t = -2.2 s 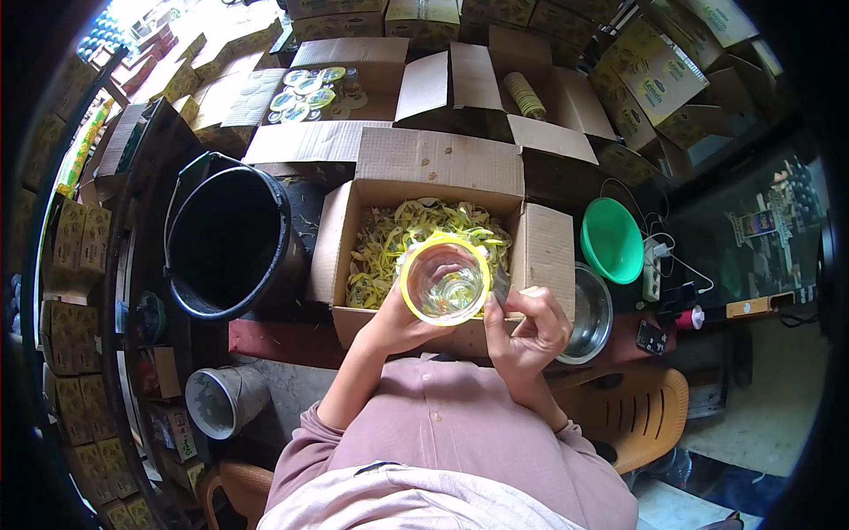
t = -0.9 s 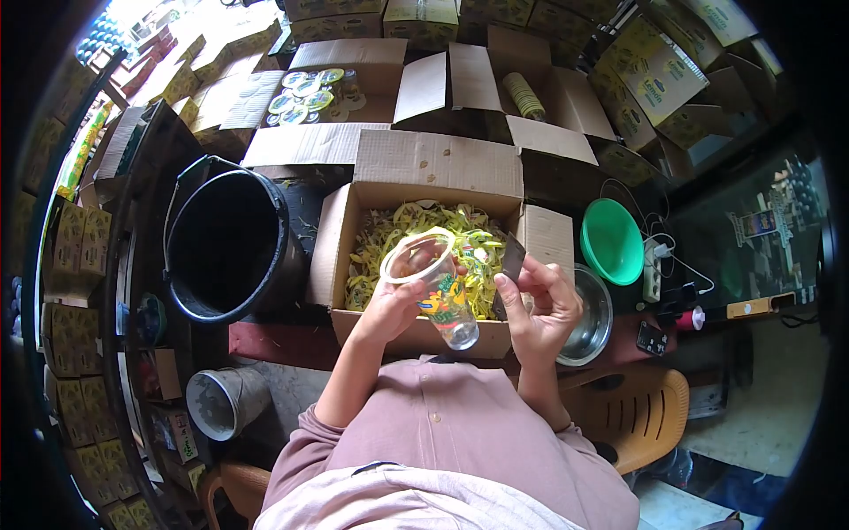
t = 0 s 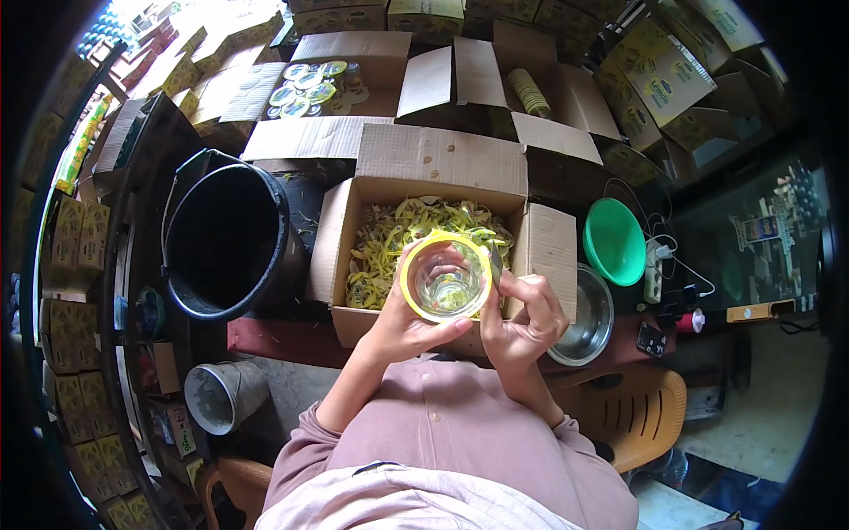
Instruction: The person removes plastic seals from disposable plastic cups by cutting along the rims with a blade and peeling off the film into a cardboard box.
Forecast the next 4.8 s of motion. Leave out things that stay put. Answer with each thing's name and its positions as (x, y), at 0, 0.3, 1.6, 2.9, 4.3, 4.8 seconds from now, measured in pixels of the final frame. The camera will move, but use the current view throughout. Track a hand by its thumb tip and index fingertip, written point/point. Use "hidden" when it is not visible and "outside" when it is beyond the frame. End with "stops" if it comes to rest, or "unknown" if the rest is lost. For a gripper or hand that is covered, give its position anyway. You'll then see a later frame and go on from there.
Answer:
clear printed plastic cup with yellow rim: (446, 278) (442, 277) (443, 280) (447, 287) (448, 297) (447, 296)
left hand: (471, 323)/(440, 235) (469, 323)/(433, 232) (462, 325)/(442, 239) (464, 333)/(445, 242) (466, 338)/(459, 259) (462, 342)/(454, 253)
right hand: (488, 283)/(497, 275) (485, 285)/(493, 277) (485, 289)/(494, 285) (488, 289)/(496, 280) (490, 293)/(498, 287) (491, 297)/(500, 296)

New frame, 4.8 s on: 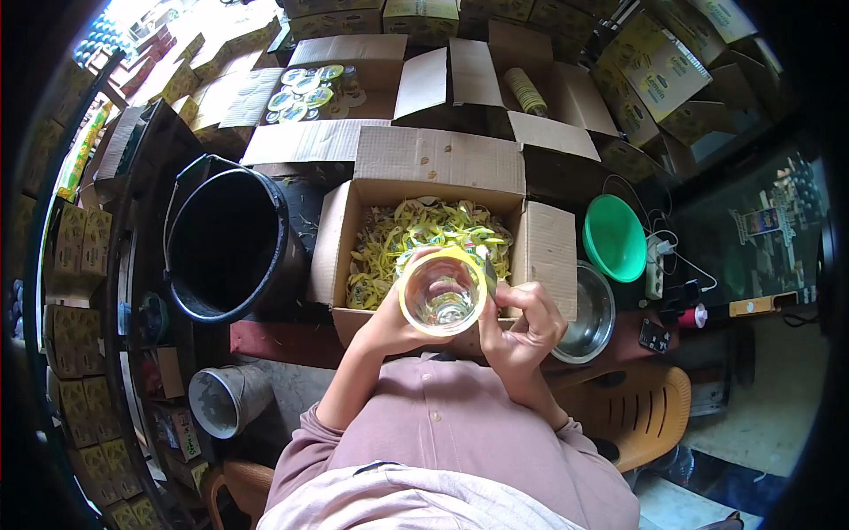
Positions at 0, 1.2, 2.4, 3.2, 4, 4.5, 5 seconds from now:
flat metal blade: (491, 280) (497, 280) (499, 277) (502, 280) (498, 284) (508, 272) (492, 282)
left hand: (459, 340)/(449, 251) (462, 332)/(450, 253) (466, 321)/(454, 249) (471, 328)/(457, 257) (461, 336)/(455, 261) (462, 319)/(455, 245) (469, 318)/(443, 244)
right hand: (486, 294)/(495, 292) (489, 295)/(500, 298) (495, 293)/(505, 288) (498, 297)/(506, 291) (496, 296)/(502, 292) (501, 287)/(511, 282) (488, 291)/(497, 287)

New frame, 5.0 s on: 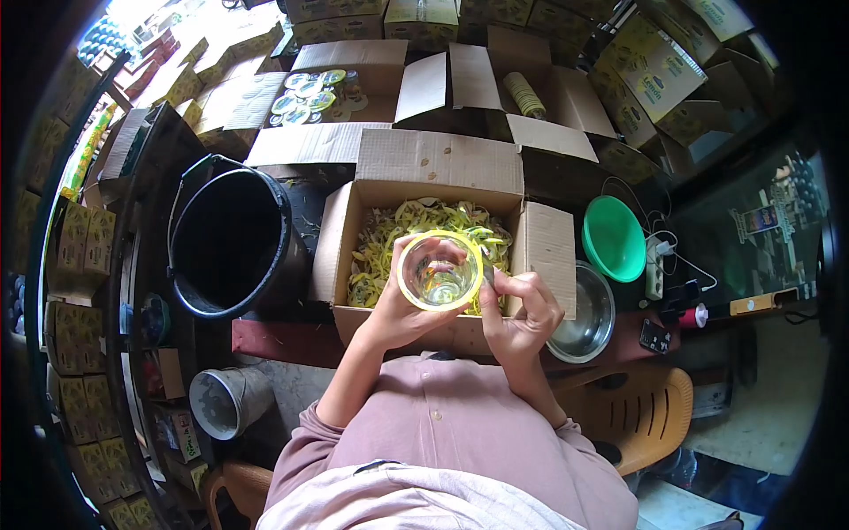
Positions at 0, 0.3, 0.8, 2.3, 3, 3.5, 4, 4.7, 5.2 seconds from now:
clear printed plastic cup with yellow rim: (440, 273) (444, 277) (451, 293) (451, 272) (454, 277) (454, 278) stops
flat metal blade: (488, 273) (491, 268) (491, 265) (501, 274) (508, 264) (501, 266) (493, 265) (490, 275) (502, 262)
left hand: (466, 310)/(441, 236) (467, 315)/(442, 244) (463, 333)/(456, 255) (468, 311)/(450, 236) (472, 315)/(459, 244) (472, 315)/(458, 247) (463, 316)/(454, 251) (470, 310)/(453, 245) (473, 318)/(462, 250)

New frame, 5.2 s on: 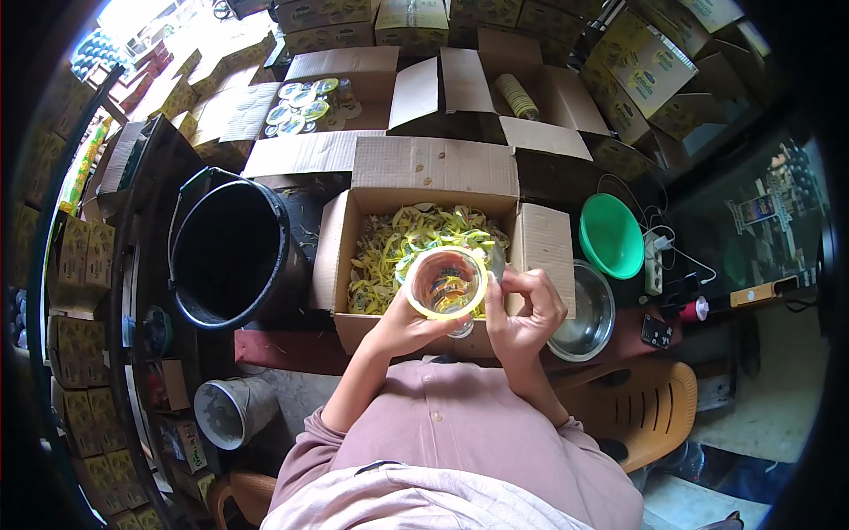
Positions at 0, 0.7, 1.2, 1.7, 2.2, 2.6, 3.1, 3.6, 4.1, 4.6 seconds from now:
clear printed plastic cup with yellow rim: (447, 288) (444, 298) (449, 309) (443, 305) (437, 303) (421, 315) (401, 285) (234, 257) (223, 269) (219, 267)
flat metal blade: (497, 265) (486, 277) (485, 279) (482, 281) (504, 267) (526, 295) (529, 307) (525, 300) (527, 309) (527, 309)
left hand: (471, 321)/(457, 254) (464, 332)/(455, 269) (463, 343)/(464, 284) (456, 341)/(459, 282) (451, 343)/(457, 273) (407, 337)/(430, 274) (365, 264)/(407, 240) (215, 264)/(225, 243) (221, 263)/(231, 246) (152, 302)/(163, 279)
right hand: (492, 279)/(500, 277) (484, 292)/(490, 282) (486, 291)/(490, 284) (484, 295)/(484, 285) (498, 282)/(507, 276) (523, 293)/(544, 273) (525, 306)/(544, 291) (510, 285)/(519, 290) (219, 294)/(208, 248) (226, 294)/(212, 274)

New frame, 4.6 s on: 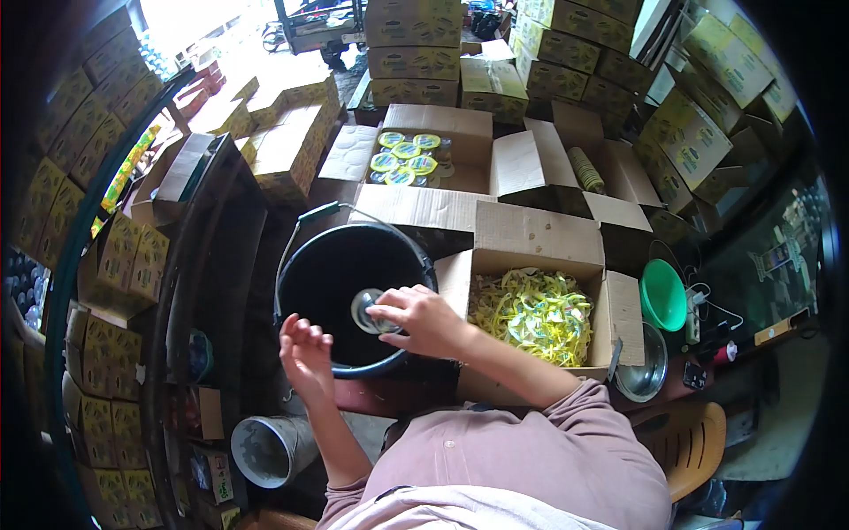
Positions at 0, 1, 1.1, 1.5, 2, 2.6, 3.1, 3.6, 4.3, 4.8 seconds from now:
clear printed plastic cup with yellow rim: (378, 311) (395, 312) (401, 300) (501, 198) (558, 186) (540, 209) hidden hidden hidden hidden
plastic cup with yellow lemon seal: (444, 158) (444, 158) (444, 158) (444, 158) (444, 158) (444, 158) (444, 158) (447, 156) (460, 174) (399, 312)
left hand: (282, 338)/(294, 314) (395, 339)/(351, 292) (387, 333)/(343, 292) (354, 328)/(327, 316) (349, 325)/(329, 316) (349, 324)/(331, 315) (338, 325)/(317, 320) (334, 326)/(317, 323) (363, 326)/(332, 309) (363, 301)/(372, 277)
right hand: (386, 340)/(374, 317) (418, 317)/(413, 280) (426, 305)/(421, 271) (528, 214)/(535, 199) (559, 171)/(573, 167) (565, 197)/(570, 178) (458, 151)/(445, 132) (447, 155)/(445, 145) (488, 181)/(497, 160) (580, 319)/(593, 304)

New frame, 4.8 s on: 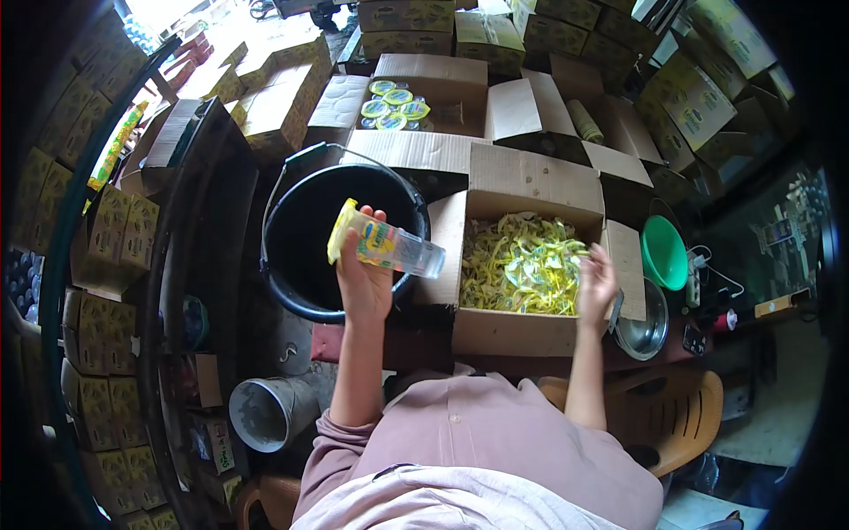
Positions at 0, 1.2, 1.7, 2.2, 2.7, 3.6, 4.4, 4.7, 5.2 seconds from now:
flat metal blade: (616, 310) (530, 212) (374, 224) (384, 227) (430, 192) (361, 229) (367, 231) (377, 237) (448, 250)
plastic cup with yellow lemon seal: (387, 246) (359, 233) (371, 237) (372, 237) (360, 230) (359, 230) (365, 231) (361, 231) (352, 259)
left hand: (347, 231)/(358, 209) (385, 242)/(346, 212) (395, 251)/(360, 213) (395, 252)/(362, 214) (378, 242)/(338, 219) (378, 235)/(335, 225) (385, 238)/(343, 220) (376, 236)/(338, 219) (373, 259)/(361, 234)
right hand: (580, 262)/(594, 247) (532, 237)/(539, 208) (417, 234)/(388, 224) (426, 235)/(400, 228) (459, 210)/(445, 189) (381, 242)/(365, 229) (405, 248)/(386, 237) (416, 252)/(398, 244) (470, 269)/(460, 245)

